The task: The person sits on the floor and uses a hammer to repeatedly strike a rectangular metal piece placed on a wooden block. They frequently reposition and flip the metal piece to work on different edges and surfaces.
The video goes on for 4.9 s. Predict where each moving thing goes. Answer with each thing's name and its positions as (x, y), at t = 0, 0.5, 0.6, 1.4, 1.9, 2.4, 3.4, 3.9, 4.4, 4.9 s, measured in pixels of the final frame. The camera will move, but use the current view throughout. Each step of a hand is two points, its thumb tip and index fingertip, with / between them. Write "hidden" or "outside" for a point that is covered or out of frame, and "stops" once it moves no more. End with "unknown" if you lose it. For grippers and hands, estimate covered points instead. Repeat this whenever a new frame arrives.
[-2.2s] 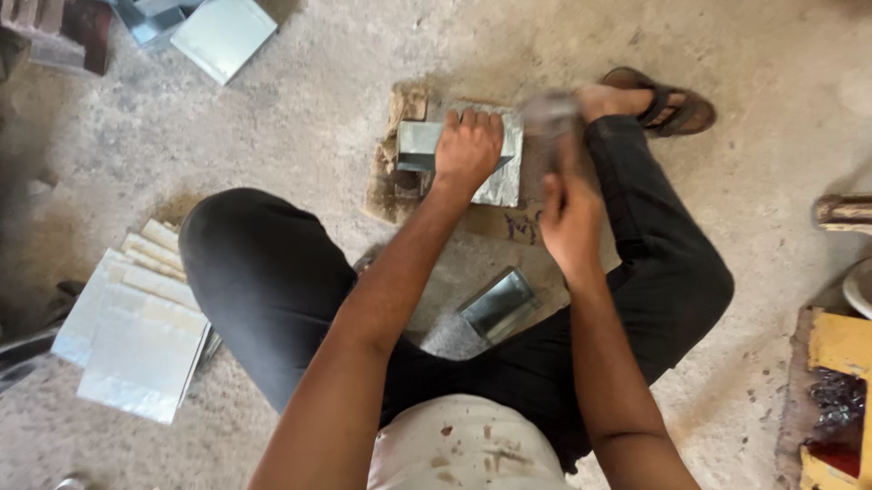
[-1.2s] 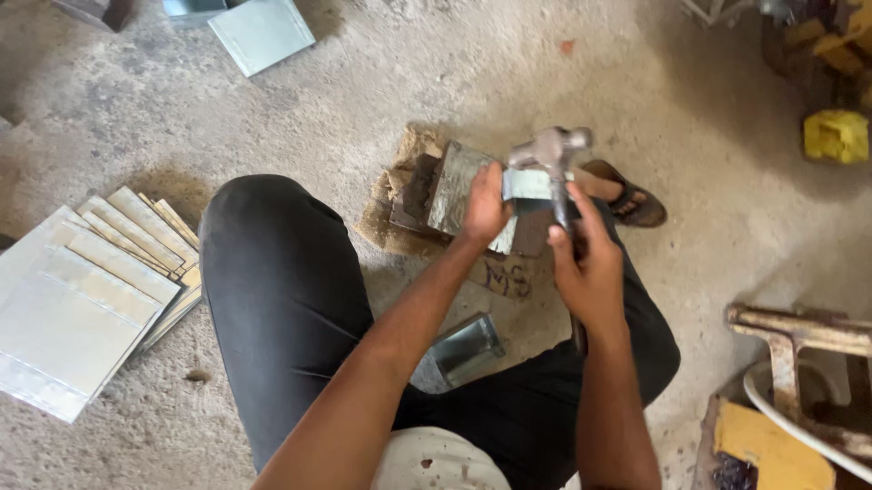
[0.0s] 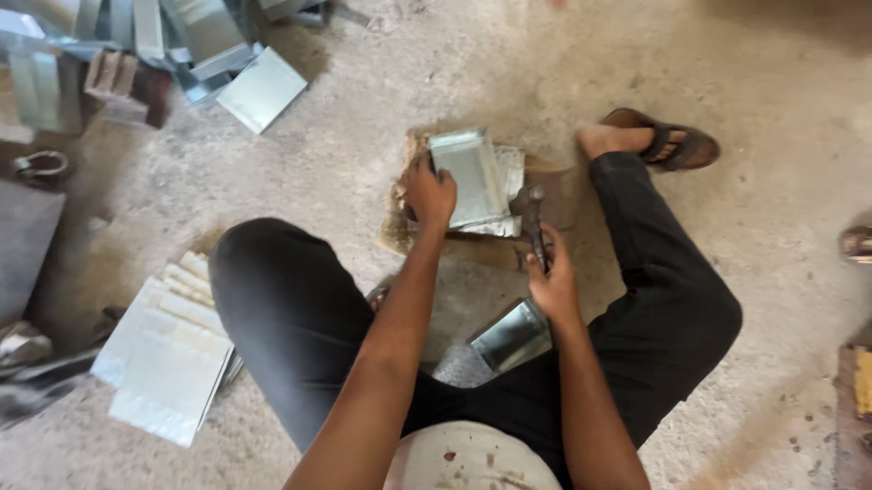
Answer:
ball-peen hammer: (537, 234) (541, 224) (538, 231) (536, 212) (526, 224) (535, 234) (561, 218) (551, 250) (628, 312) (547, 213)
folded sheet-metal box: (467, 177) (424, 141) (458, 129) (472, 142) (463, 157) (463, 159) (449, 178) (496, 155) (523, 165) (522, 170)
left hand: (443, 169)/(424, 148) (451, 151)/(470, 137) (468, 154)/(460, 112) (470, 163)/(453, 118) (438, 165)/(449, 138) (422, 173)/(436, 165) (493, 151)/(469, 165) (472, 127)/(471, 145) (475, 160)/(487, 182) (476, 167)/(487, 188)
right hand: (529, 255)/(542, 225) (534, 246)/(550, 220) (529, 246)/(545, 221) (531, 237)/(544, 208) (521, 242)/(534, 216) (531, 238)/(533, 225) (547, 251)/(566, 217) (532, 261)/(559, 230) (624, 354)/(603, 326) (542, 254)/(558, 221)

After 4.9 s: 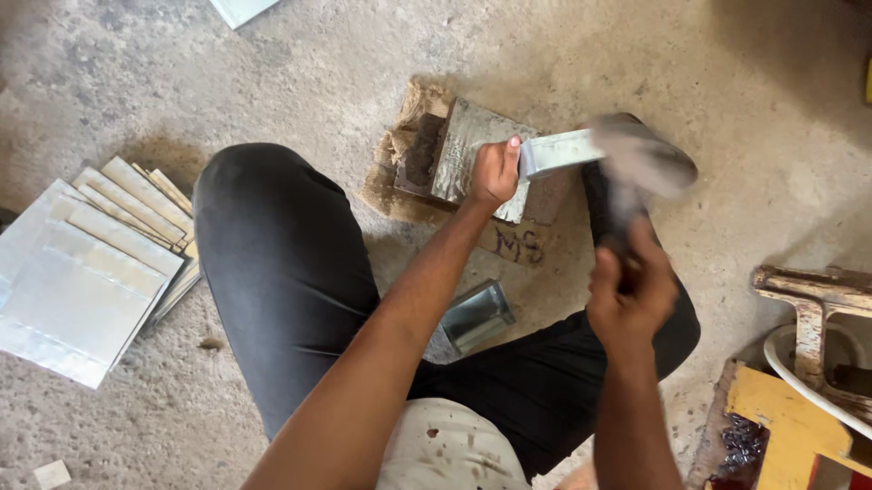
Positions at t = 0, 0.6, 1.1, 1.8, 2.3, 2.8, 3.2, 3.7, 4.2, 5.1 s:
ball-peen hammer: (625, 211) (592, 199) (540, 228) (564, 204) (669, 218) (613, 190) (612, 195) (616, 195) (605, 213) (748, 251)
folded sheet-metal box: (557, 154) (545, 145) (485, 190) (494, 153) (507, 147) (509, 145) (510, 144) (506, 152) (484, 155) (528, 154)
left hand: (514, 138)/(512, 162) (511, 140)/(505, 148) (476, 173)/(467, 132) (474, 138)/(484, 95) (470, 144)/(486, 116) (470, 150)/(485, 124) (469, 148)/(481, 124) (468, 149)/(483, 124) (452, 145)/(472, 99) (538, 135)/(508, 146)
right hand: (605, 249)/(638, 222) (585, 241)/(604, 206) (529, 246)/(541, 233) (550, 230)/(570, 209) (640, 252)/(669, 237) (605, 226)/(629, 192) (595, 231)/(620, 202) (602, 225)/(623, 199) (586, 237)/(604, 222) (688, 273)/(739, 272)

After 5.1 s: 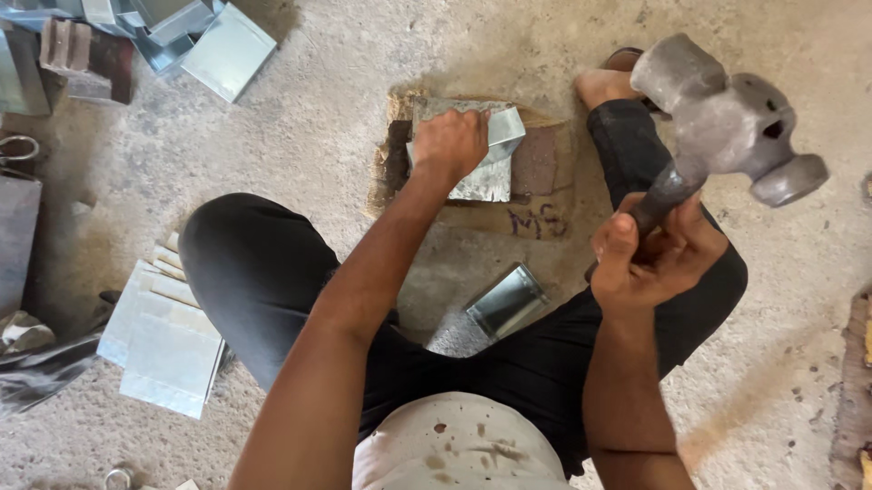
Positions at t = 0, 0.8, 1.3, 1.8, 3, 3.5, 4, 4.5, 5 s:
ball-peen hammer: (684, 177) (550, 176) (679, 209) (515, 158) (545, 154) (523, 186) (518, 201) (526, 194) (496, 210)
folded sheet-metal box: (488, 133) (489, 139) (498, 123) (495, 123) (461, 142) (454, 107) (467, 122) (480, 137) (478, 131)
left hand: (486, 112)/(469, 131) (488, 117)/(465, 145) (445, 125)/(458, 146) (442, 128)/(453, 150) (423, 139)/(428, 110) (433, 97)/(449, 81) unknown
right hand: (624, 219)/(678, 204) (538, 211)/(551, 189) (596, 260)/(651, 246) (500, 213)/(529, 182) (529, 193)/(549, 170) (506, 208)/(528, 195) (493, 225)/(521, 210) (511, 217)/(530, 202) (492, 235)/(505, 207)

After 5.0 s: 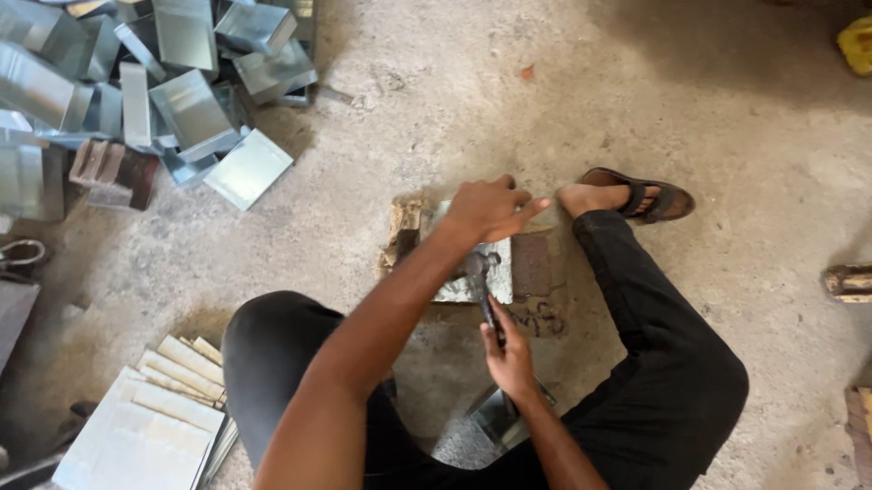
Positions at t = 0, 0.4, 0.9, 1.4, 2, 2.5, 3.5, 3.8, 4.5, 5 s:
ball-peen hammer: (486, 297) (475, 273) (468, 265) (494, 259) (543, 294) (535, 279) (560, 229) (518, 235) (477, 219) (452, 226)
folded sheet-metal box: (470, 225) (467, 221) (463, 214) (466, 215) (427, 248) (438, 251) (421, 224) (425, 225) (482, 209) (479, 210)
left hand: (544, 202)/(525, 203) (541, 184)/(522, 199) (541, 182)/(522, 196) (519, 228)/(517, 179) (475, 233)/(490, 213) (434, 228)/(464, 217) (457, 217)/(457, 207) (456, 214)/(457, 208) (458, 227)/(440, 201) (460, 233)/(444, 208)
right hand: (484, 321)/(495, 294) (478, 287)/(476, 256) (475, 285)/(469, 257) (497, 282)/(498, 260) (535, 318)/(546, 293) (527, 307)/(543, 278) (542, 276)/(562, 247) (525, 269)/(532, 237) (471, 277)/(485, 232) (459, 268)/(465, 228)

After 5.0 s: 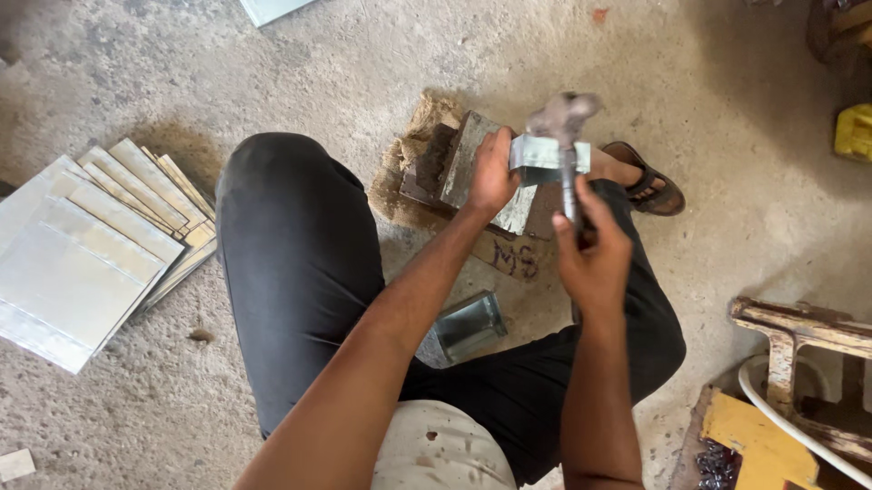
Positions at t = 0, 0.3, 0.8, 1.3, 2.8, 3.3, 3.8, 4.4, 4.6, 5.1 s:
ball-peen hammer: (568, 174) (557, 182) (612, 220) (582, 212) (570, 278) (660, 244) (575, 219) (559, 241) (626, 218) (578, 227)
folded sheet-metal box: (548, 159) (549, 163) (499, 178) (477, 183) (503, 178) (558, 161) (553, 163) (506, 181) (494, 173) (494, 168)
left hand: (514, 174)/(513, 143) (514, 175)/(513, 140) (518, 172)/(528, 156) (509, 169)/(514, 156) (548, 149)/(520, 170) (517, 137)/(511, 166) (512, 141)/(507, 172) (510, 162)/(505, 132) (470, 151)/(476, 132) (468, 154)/(476, 130)
right hand: (556, 219)/(581, 182) (550, 229)/(569, 194) (594, 263)/(620, 235) (571, 242)/(586, 218) (553, 303)/(579, 274) (623, 287)/(669, 266) (581, 265)/(611, 235) (544, 264)/(567, 239) (594, 262)/(626, 238) (554, 255)/(577, 234)

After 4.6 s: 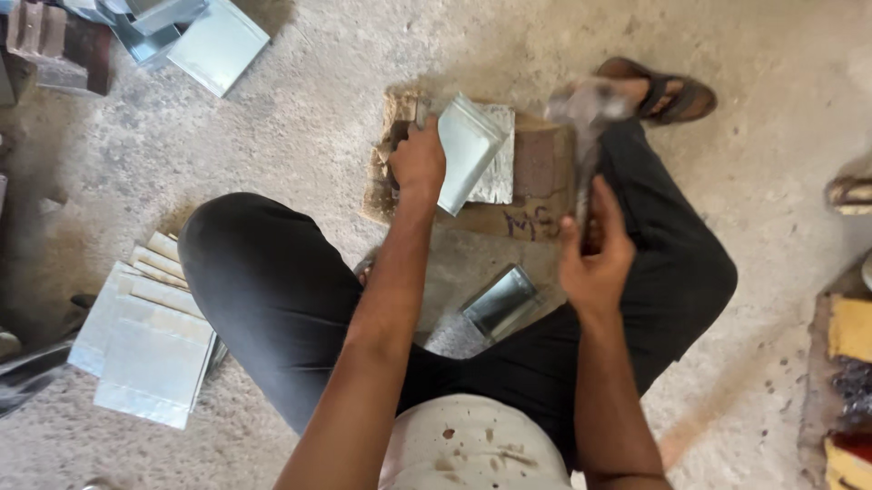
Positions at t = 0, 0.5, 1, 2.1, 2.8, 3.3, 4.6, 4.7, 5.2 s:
ball-peen hammer: (586, 161) (558, 180) (595, 168) (747, 169) (579, 143) (604, 153) (540, 195) (541, 194) (530, 194)
folded sheet-metal box: (463, 151) (457, 148) (458, 149) (476, 133) (475, 134) (469, 140) (433, 145) (434, 145) (441, 148)
left hand: (430, 139)/(430, 117) (425, 145)/(425, 118) (433, 135)/(432, 122) (439, 151)/(441, 129) (437, 151)/(441, 128) (431, 154)/(446, 122) (401, 145)/(401, 93) (403, 144)/(402, 98) (414, 142)/(415, 113)
right hand: (564, 220)/(594, 183) (541, 218)/(561, 189) (566, 226)/(601, 193) (646, 231)/(721, 204) (569, 199)/(601, 152) (582, 225)/(618, 178) (528, 226)/(548, 198) (530, 226)/(550, 196) (521, 227)/(539, 197)

